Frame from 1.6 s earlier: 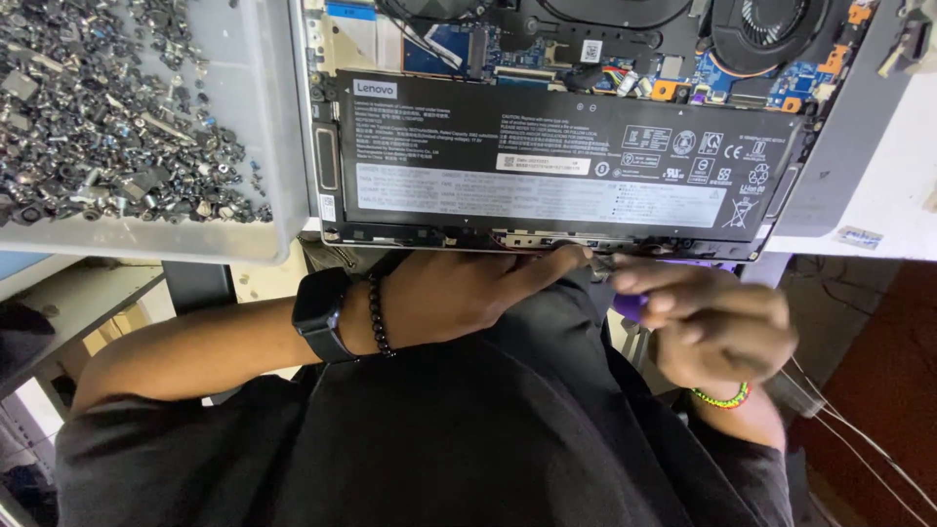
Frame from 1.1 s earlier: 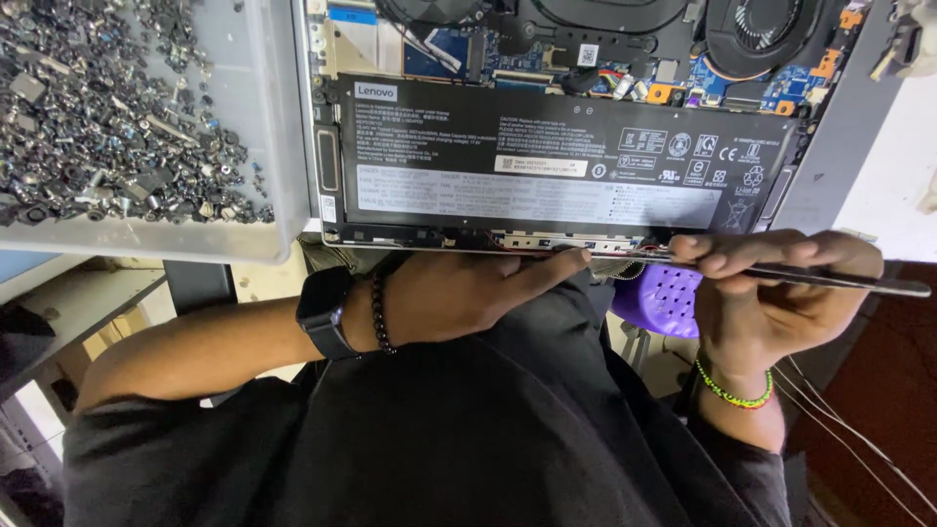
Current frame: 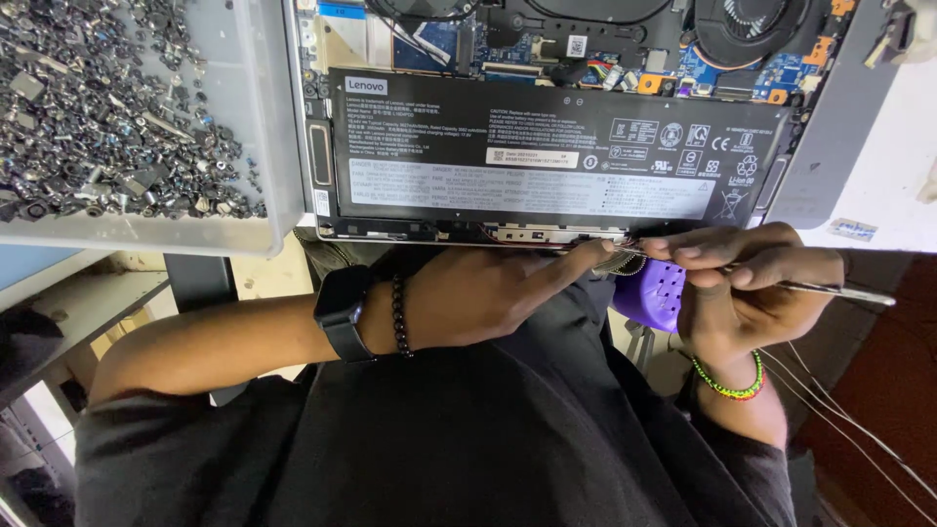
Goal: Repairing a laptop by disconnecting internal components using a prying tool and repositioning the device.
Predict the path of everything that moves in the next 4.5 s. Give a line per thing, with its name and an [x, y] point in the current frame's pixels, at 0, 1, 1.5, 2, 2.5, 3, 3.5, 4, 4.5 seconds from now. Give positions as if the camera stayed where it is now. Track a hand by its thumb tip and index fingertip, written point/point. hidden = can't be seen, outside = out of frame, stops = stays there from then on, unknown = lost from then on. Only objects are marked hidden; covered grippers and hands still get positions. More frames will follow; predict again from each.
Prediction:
thin metal prying tool: [761, 278] [775, 285] [797, 274] [785, 280] [777, 283] [806, 266] [800, 271] [812, 264] [809, 262]
left hand: [539, 270]/[603, 246] [543, 266]/[618, 253] [542, 260]/[622, 254] [544, 259]/[618, 255] [554, 262]/[629, 255] [562, 259]/[630, 250] [572, 262]/[632, 251] [553, 270]/[635, 246] [590, 279]/[636, 240]
right hand: [701, 267]/[756, 273] [702, 270]/[743, 280] [742, 265]/[800, 269] [723, 264]/[768, 273] [741, 316]/[741, 282] [749, 248]/[806, 260] [734, 254]/[792, 266] [753, 249]/[811, 258] [742, 243]/[801, 258]

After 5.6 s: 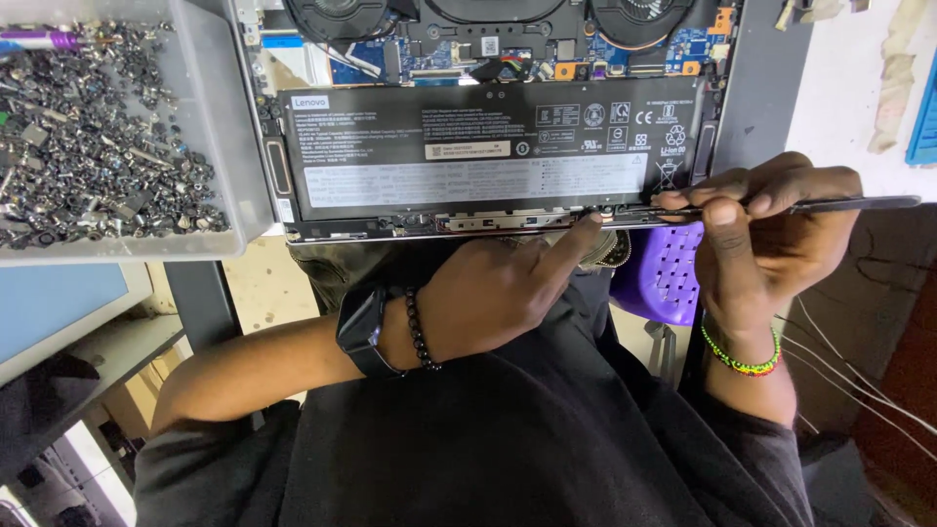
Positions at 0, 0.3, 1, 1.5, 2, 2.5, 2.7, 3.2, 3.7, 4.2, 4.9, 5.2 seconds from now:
thin metal prying tool: [764, 209] [750, 213] [756, 223] [679, 243] [564, 225] [532, 224] [525, 224] [526, 227] [518, 232] [504, 255] [499, 276] [520, 275]
left hand: [550, 265]/[594, 225] [541, 259]/[601, 220] [543, 279]/[603, 262] [426, 291]/[470, 266] [404, 282]/[429, 250] [400, 284]/[414, 247] [400, 276]/[413, 243] [389, 286]/[406, 250] [388, 282]/[404, 249] [387, 281]/[401, 247] [387, 249]/[402, 230] [395, 260]/[415, 231]
right hand: [716, 197]/[768, 206] [691, 199]/[744, 214] [700, 206]/[752, 221] [636, 235]/[690, 237] [543, 229]/[601, 215] [497, 224]/[547, 219] [490, 229]/[541, 219] [492, 230]/[544, 224] [487, 232]/[542, 230] [474, 249]/[525, 260] [463, 266]/[513, 282] [482, 263]/[536, 278]

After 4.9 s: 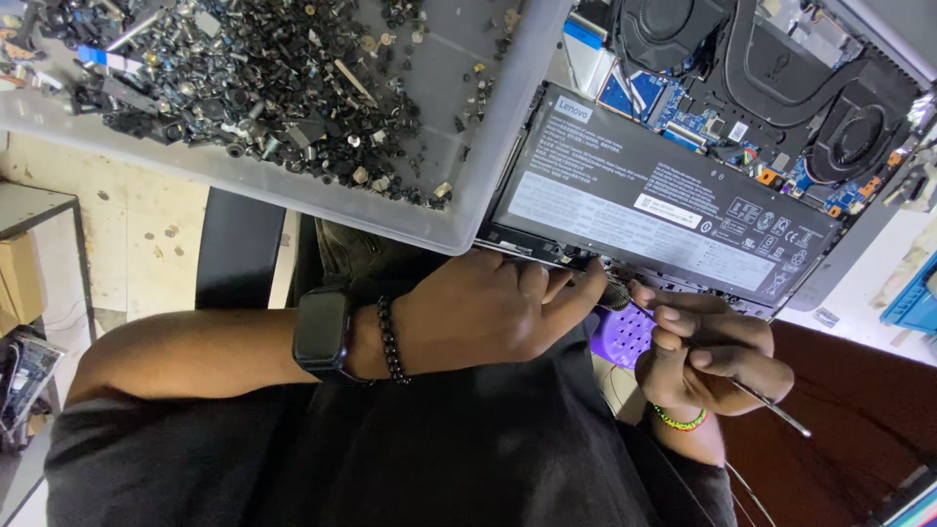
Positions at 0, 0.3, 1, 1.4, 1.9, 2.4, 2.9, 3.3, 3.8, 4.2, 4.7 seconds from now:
thin metal prying tool: [709, 354] [727, 359] [725, 340] [724, 342] [721, 348] [741, 343] [730, 347] [726, 347] [712, 370] [719, 355] [746, 326]
left hand: [572, 280]/[595, 267] [552, 285]/[598, 270] [549, 284]/[602, 265] [550, 282]/[603, 264] [555, 291]/[601, 271] [562, 294]/[598, 276] [555, 297]/[601, 274] [557, 295]/[602, 272] [570, 294]/[606, 277] [551, 297]/[604, 274] [562, 299]/[602, 273]
right hand: [663, 329]/[718, 363] [684, 333]/[738, 365] [681, 318]/[737, 351] [681, 315]/[732, 349] [673, 321]/[724, 353] [703, 321]/[761, 353] [688, 324]/[737, 354] [686, 325]/[731, 357] [664, 339]/[699, 377] [681, 358]/[707, 367] [704, 323]/[768, 328]

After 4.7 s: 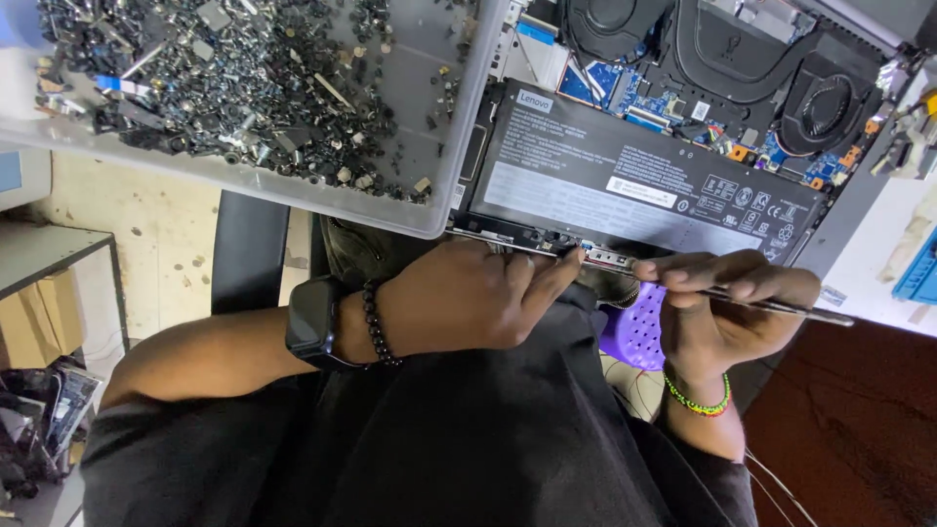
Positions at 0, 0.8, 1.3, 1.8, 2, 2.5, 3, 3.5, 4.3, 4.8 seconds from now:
thin metal prying tool: [720, 294] [722, 264] [715, 270] [716, 276] [716, 274] [716, 285] [713, 289] [715, 293] [713, 305] [743, 299]
left hand: [542, 282]/[578, 254] [561, 279]/[590, 258] [560, 282]/[591, 261] [560, 282]/[592, 262] [556, 280]/[591, 260] [565, 295]/[595, 262] [560, 285]/[592, 259] [544, 278]/[592, 259] [553, 289]/[598, 264] [557, 286]/[607, 265]
right hand: [680, 295]/[742, 295] [680, 260]/[724, 264] [672, 256]/[716, 267] [672, 261]/[718, 273] [674, 260]/[717, 271] [669, 267]/[711, 280] [665, 282]/[705, 285] [684, 301]/[695, 287] [698, 320]/[682, 301] [725, 303]/[745, 295]

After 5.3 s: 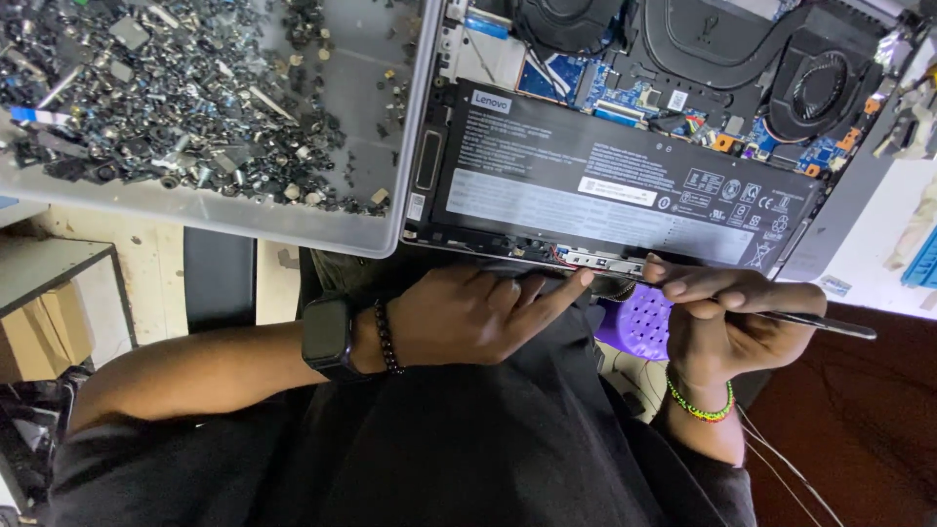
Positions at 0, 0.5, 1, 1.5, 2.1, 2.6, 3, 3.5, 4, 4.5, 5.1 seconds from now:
left hand: [548, 289]/[587, 279] [543, 287]/[590, 273] [534, 276]/[592, 274] [535, 277]/[593, 270] [540, 275]/[595, 268] [537, 274]/[594, 273] [538, 279]/[593, 271] [539, 277]/[591, 270] [528, 270]/[593, 272] [548, 297]/[592, 270] [532, 271]/[592, 270]
right hand: [701, 297]/[747, 303] [696, 294]/[742, 302] [712, 301]/[756, 302] [710, 293]/[754, 306] [706, 312]/[744, 311] [707, 319]/[741, 314] [708, 319]/[738, 313] [705, 320]/[737, 312] [702, 323]/[730, 312] [716, 322]/[732, 313] [706, 324]/[728, 311]

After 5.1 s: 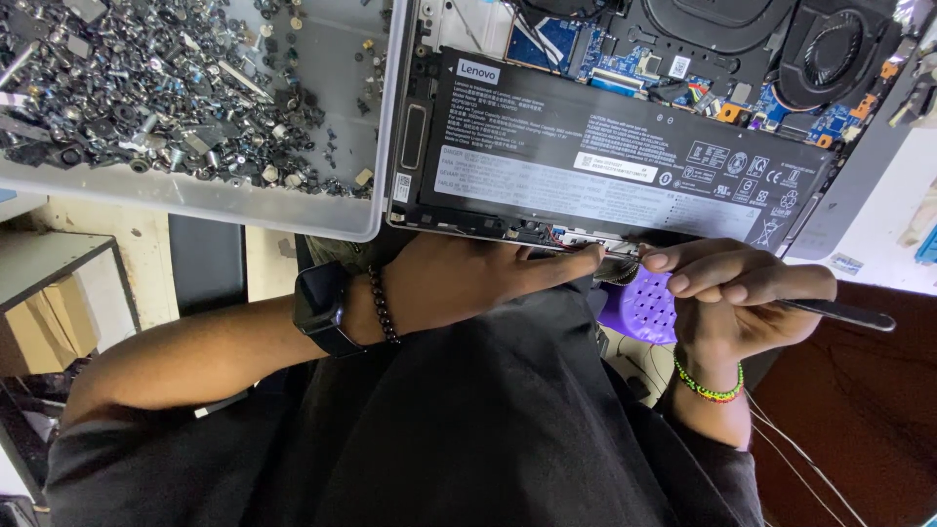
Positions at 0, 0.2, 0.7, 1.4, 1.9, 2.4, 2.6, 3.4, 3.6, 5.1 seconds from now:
thin metal prying tool: [748, 293] [750, 293] [758, 285] [787, 295] [780, 299] [816, 302] [817, 302] [835, 292] [783, 288] [629, 265]
left hand: [530, 253]/[592, 250] [533, 252]/[592, 251] [543, 263]/[607, 256] [554, 275]/[615, 265] [564, 282]/[622, 261] [563, 276]/[633, 273] [564, 288]/[642, 267] [531, 336]/[616, 347] [468, 335]/[559, 322] [472, 289]/[508, 271]
right hand: [711, 305]/[735, 291] [712, 303]/[743, 290] [706, 277]/[750, 282] [746, 292]/[777, 295] [743, 287]/[774, 297] [777, 301]/[812, 303] [779, 297]/[819, 292] [820, 307]/[855, 264] [744, 307]/[769, 273] [568, 261]/[603, 263]

